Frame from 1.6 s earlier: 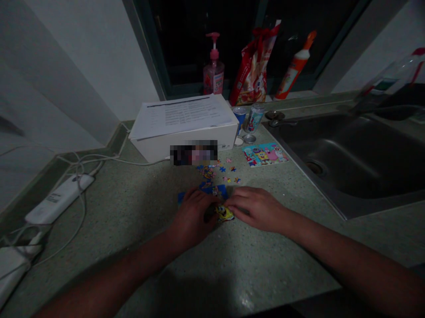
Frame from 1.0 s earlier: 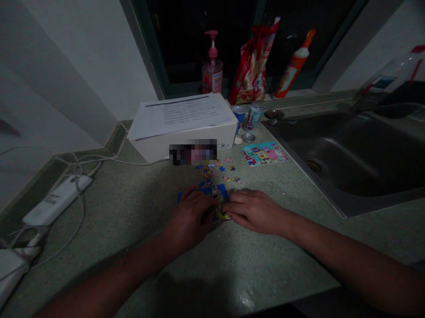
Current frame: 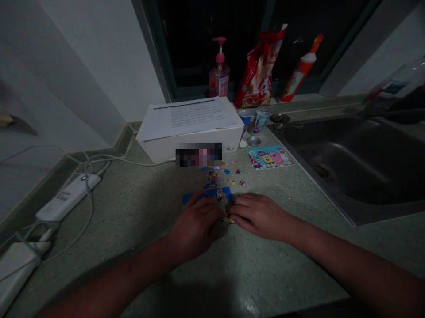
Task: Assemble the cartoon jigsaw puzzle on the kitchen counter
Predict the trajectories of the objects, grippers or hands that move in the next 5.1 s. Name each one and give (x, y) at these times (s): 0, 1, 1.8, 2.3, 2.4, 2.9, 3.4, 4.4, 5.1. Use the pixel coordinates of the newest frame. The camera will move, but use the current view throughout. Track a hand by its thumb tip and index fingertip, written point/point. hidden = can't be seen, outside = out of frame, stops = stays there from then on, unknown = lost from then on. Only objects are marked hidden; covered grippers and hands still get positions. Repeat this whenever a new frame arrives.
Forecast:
pink and yellow jigsaw piece: (232, 182) (232, 182) (232, 182) (232, 182) (232, 182) (232, 182) (232, 183) (231, 186) (221, 188)
left hand: (216, 219)/(224, 222) (166, 175)/(166, 175) (164, 174)/(165, 175) (165, 175)/(165, 175) (165, 174)/(166, 175) (165, 175)/(166, 175) (165, 175)/(166, 175) (166, 175)/(167, 175) (173, 183)/(176, 182)
right hand: (232, 216)/(231, 217) (243, 167)/(239, 170) (240, 177)/(231, 175) (239, 184)/(230, 178) (239, 184)/(229, 179) (238, 183)/(231, 179) (233, 186)/(229, 180) (234, 185)/(233, 187) (222, 189)/(223, 188)

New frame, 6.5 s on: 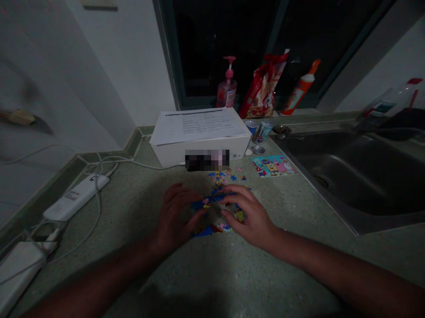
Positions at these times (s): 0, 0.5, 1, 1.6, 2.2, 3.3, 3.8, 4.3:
pink and yellow jigsaw piece: (206, 203) (209, 207) (214, 213) (218, 209) (231, 193) (230, 205) stops
left hand: (203, 207)/(202, 200) (205, 210)/(207, 205) (211, 216)/(212, 212) (203, 213)/(208, 205) (187, 192)/(192, 189) (187, 193)/(193, 191) stops
right hand: (224, 208)/(220, 203) (223, 211)/(217, 201) (220, 216)/(215, 208) (224, 210)/(219, 204) (237, 194)/(234, 188) (235, 209)/(230, 203) (235, 213)/(230, 208) (235, 212)/(230, 208)

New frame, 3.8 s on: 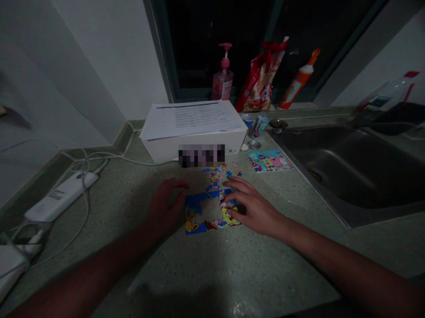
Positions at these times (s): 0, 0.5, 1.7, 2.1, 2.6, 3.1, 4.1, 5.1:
right hand: (229, 209)/(224, 204) (230, 208)/(225, 204) (229, 209)/(224, 203) (229, 209)/(223, 203) (229, 209)/(223, 203) (225, 212)/(220, 212) (227, 208)/(223, 209) (227, 210)/(223, 212)

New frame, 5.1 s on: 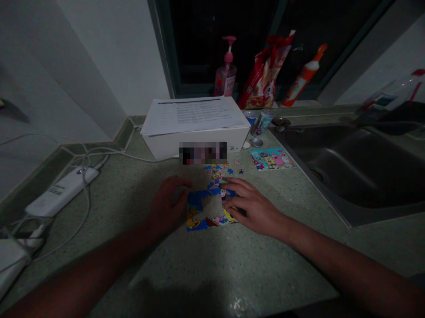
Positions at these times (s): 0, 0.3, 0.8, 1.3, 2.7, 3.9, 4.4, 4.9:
left hand: (184, 190)/(191, 187) (194, 197)/(199, 191) (200, 204)/(207, 191) (200, 204)/(207, 192) (176, 178)/(180, 178) (168, 171)/(170, 171) stops
right hand: (228, 207)/(224, 210) (228, 207)/(225, 209) (228, 207)/(227, 208) (228, 207)/(222, 207) (248, 175)/(243, 171) (247, 178)/(240, 170) (232, 165)/(229, 161) (230, 165)/(224, 164)

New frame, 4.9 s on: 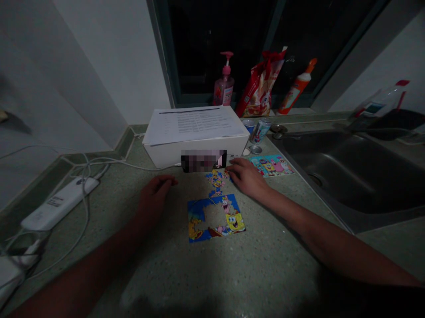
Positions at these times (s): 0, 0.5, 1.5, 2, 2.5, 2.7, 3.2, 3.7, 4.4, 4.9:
orange patterned jigsaw piece: (227, 170) (227, 175) (227, 179) (227, 179) (229, 181) (226, 179) (207, 209) stops
left hand: (171, 180)/(173, 181) (171, 180)/(172, 180) (171, 180)/(173, 181) (172, 181)/(174, 181) (172, 181)/(174, 182) (174, 182)/(175, 183) (200, 211)/(200, 210) (201, 211)/(200, 207) stops
right hand: (231, 172)/(225, 171) (233, 176)/(227, 176) (229, 179)/(227, 177) (231, 181)/(227, 179) (233, 179)/(228, 182) (230, 177)/(226, 178) (211, 207)/(209, 207) (208, 210)/(204, 207) (208, 209)/(207, 209) (210, 210)/(207, 210)

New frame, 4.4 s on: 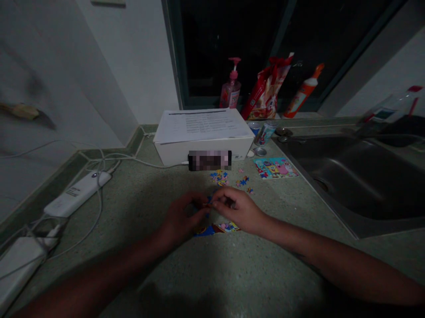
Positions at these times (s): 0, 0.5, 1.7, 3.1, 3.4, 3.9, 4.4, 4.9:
orange patterned jigsaw piece: (210, 204) (210, 205) (209, 204) (223, 230) (223, 237) (217, 226) (216, 220) (213, 218)
left hand: (207, 208)/(206, 204) (207, 207)/(206, 203) (206, 206)/(207, 203) (195, 196)/(199, 196) (197, 198)/(199, 198) (217, 231)/(221, 226) (215, 225)/(216, 219) (212, 221)/(212, 214)
right hand: (213, 205)/(212, 206) (215, 206)/(212, 207) (213, 205)/(212, 204) (229, 236)/(227, 233) (229, 240)/(228, 243) (219, 229)/(222, 228) (220, 221)/(221, 218) (229, 214)/(223, 209)

